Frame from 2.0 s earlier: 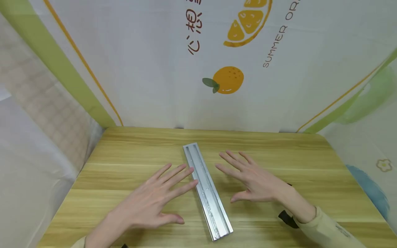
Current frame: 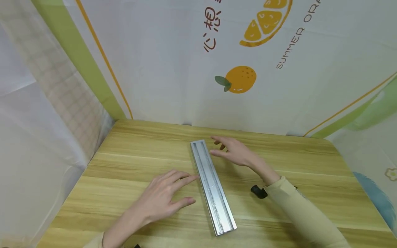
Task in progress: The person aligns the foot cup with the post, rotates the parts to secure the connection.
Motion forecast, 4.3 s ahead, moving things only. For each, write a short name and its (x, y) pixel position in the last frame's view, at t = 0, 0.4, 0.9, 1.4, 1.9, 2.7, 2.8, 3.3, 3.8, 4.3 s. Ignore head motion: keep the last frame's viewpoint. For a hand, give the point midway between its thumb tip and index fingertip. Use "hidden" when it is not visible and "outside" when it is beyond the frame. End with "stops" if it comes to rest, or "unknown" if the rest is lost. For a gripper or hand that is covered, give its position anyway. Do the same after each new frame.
silver aluminum profile post: (212, 185) (212, 185) (212, 185) (212, 185) (212, 185) (212, 185) (212, 185) (212, 183) (211, 177) (214, 169)
left hand: (194, 189) (195, 186) (196, 188) (202, 195) (205, 199) (205, 200) (205, 200) (204, 197) (203, 187) (203, 176)
right hand: (207, 144) (205, 147) (204, 149) (204, 156) (204, 158) (204, 158) (204, 158) (204, 152) (208, 143) (214, 133)

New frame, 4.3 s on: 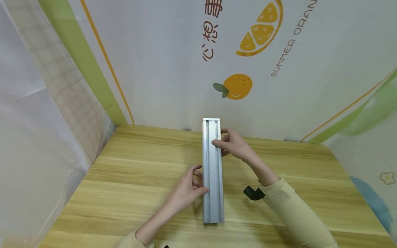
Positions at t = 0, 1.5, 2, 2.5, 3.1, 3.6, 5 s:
silver aluminum profile post: (213, 171) (224, 148) (226, 146) stops
left hand: (202, 178) (210, 159) (211, 158) (211, 158) (211, 157) (211, 157) (223, 137)
right hand: (212, 136) (230, 124) (232, 126) (232, 130) (232, 133) (231, 132) (260, 144)

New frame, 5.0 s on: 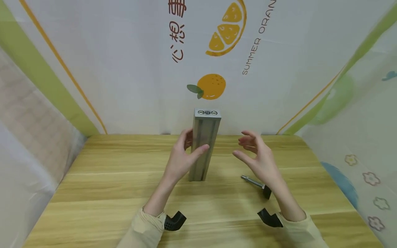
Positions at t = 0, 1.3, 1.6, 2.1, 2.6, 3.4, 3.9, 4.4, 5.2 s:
black foot cup with threaded stem: (260, 186) (260, 186) (260, 186) (262, 186) (262, 184) (259, 173) (260, 157) (265, 136) (265, 91)
right hand: (236, 143) (258, 172) (257, 180) (256, 191) (256, 189) (254, 170) (257, 153) (262, 129) (266, 83)

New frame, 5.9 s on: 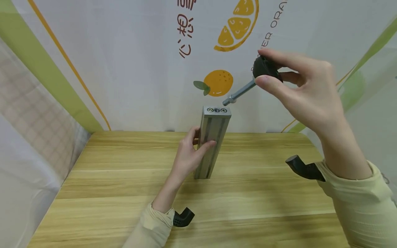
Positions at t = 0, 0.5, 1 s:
black foot cup with threaded stem: (257, 79) (246, 81) (236, 78)
right hand: (258, 67) (242, 71) (227, 69)

